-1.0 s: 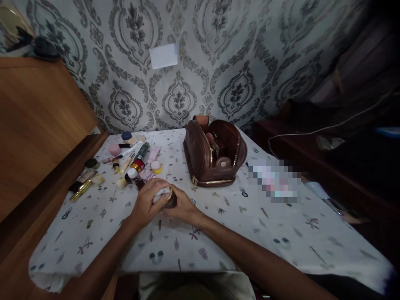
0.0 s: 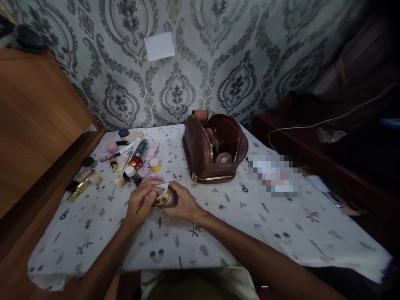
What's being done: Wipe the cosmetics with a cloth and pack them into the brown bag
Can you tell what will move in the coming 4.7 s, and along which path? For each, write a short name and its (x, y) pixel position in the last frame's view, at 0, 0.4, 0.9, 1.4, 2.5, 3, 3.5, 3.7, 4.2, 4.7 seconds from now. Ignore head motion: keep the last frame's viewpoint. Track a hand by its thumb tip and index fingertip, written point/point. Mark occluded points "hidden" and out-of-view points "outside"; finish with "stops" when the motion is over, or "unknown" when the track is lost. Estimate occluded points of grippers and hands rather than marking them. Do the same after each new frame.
white cloth: (161, 188) (168, 196) (165, 196) (162, 196) (145, 196) (147, 195) (148, 192) (149, 191) (150, 189) (171, 184)
frosted jar with gold lid: (164, 197) (172, 200) (164, 200) (171, 196) (167, 199) (165, 198) (170, 192) (173, 198) (169, 186) (172, 179)
left hand: (154, 190)/(161, 195) (166, 203)/(171, 202) (161, 184)/(159, 192) (162, 196)/(170, 190) (152, 195)/(153, 196) (150, 194)/(162, 182) (155, 203)/(172, 188) (158, 203)/(180, 196) (155, 190)/(158, 178) (165, 203)/(177, 187)
right hand: (158, 211)/(161, 189) (161, 208)/(163, 194) (160, 211)/(159, 190) (161, 208)/(162, 187) (175, 216)/(160, 200) (164, 216)/(156, 195) (161, 207)/(161, 191) (160, 212)/(160, 192) (162, 199)/(164, 179) (177, 172)/(166, 175)

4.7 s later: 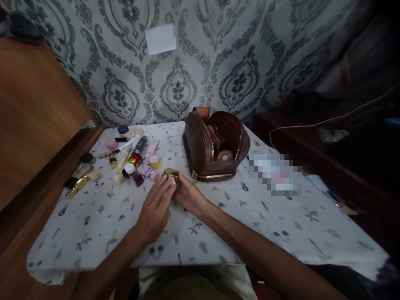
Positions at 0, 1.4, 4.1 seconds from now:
white cloth: (171, 182) (161, 171) (161, 181)
left hand: (165, 200)/(177, 185) (165, 165)/(170, 159) (175, 185)/(164, 168)
right hand: (177, 170)/(166, 172) (181, 173)/(175, 169) (169, 184)/(178, 168)

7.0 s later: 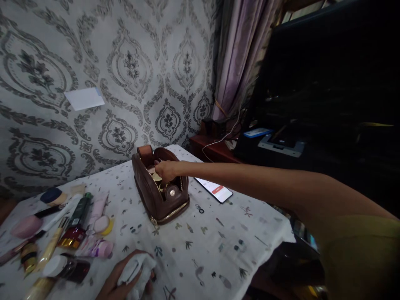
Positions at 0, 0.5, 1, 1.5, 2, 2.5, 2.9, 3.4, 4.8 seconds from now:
white cloth: hidden (139, 273) (138, 275) (137, 274) (135, 274) (134, 282) (134, 284) (130, 288) outside
right hand: (164, 185)/(161, 179) (165, 181)/(158, 181) (175, 187)/(174, 193) (171, 195)/(173, 193) unknown

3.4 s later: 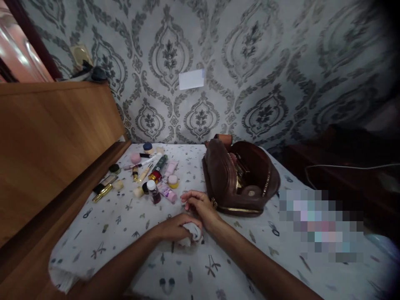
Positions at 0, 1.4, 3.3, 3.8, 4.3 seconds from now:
white cloth: (191, 233) (134, 155) hidden (184, 217) (185, 220)
red jar with gold lid: (155, 177) (155, 177) hidden (190, 206) (193, 210)
left hand: (191, 240)/(197, 240) (138, 144)/(136, 150) unknown
right hand: (188, 202)/(182, 201) (186, 207)/(179, 208) (184, 206)/(177, 201) (195, 203)/(190, 195) (196, 205)/(189, 200)

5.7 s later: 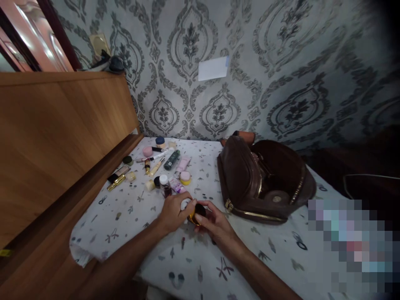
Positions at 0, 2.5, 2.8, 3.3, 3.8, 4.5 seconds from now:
white cloth: (184, 204) hidden (186, 217) (196, 222) (168, 199) (181, 213)
red jar with gold lid: (198, 214) (200, 205) stops
beige foundation bottle: hidden hidden (212, 216) (215, 215) (221, 216) (216, 220)
black bottle cap: hidden hidden (197, 213) (202, 211) (181, 200) (191, 208)
right hand: (195, 214)/(195, 204) (207, 211)/(193, 192) (216, 206)/(209, 205) (218, 207)/(216, 208) (211, 219)/(216, 214) (207, 222)/(213, 220)

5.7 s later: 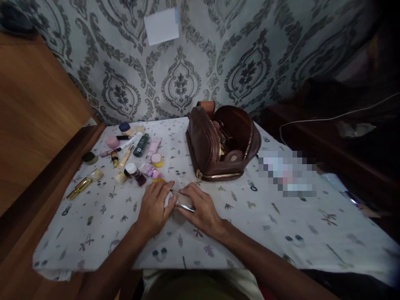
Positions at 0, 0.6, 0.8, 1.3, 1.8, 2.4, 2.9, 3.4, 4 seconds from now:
white cloth: (168, 200) (151, 199) (151, 199) (158, 211) (161, 202) (158, 190) (175, 191) (159, 185) (165, 188)
beige foundation bottle: (184, 203) (178, 207) (180, 202) (179, 202) (184, 192) (173, 196) (180, 187) (177, 198) (182, 194)
black bottle cap: hidden (160, 206) (159, 205) (159, 202) (165, 186) (166, 180) (176, 171) (170, 178) (174, 175)
left hand: (172, 195)/(176, 183) (160, 181)/(166, 188) (149, 179)/(167, 191) (149, 180)/(175, 184) (152, 178)/(164, 168) (158, 190)/(153, 167) (170, 202)/(181, 183) (158, 191)/(162, 172) (160, 196)/(170, 178)
right hand: (175, 204)/(177, 195) (173, 216)/(172, 201) (171, 211)/(175, 198) (171, 206)/(169, 200) (174, 197)/(176, 183) (173, 200)/(170, 186) (179, 191)/(178, 184) (177, 195)/(169, 191) (182, 188)/(175, 186)

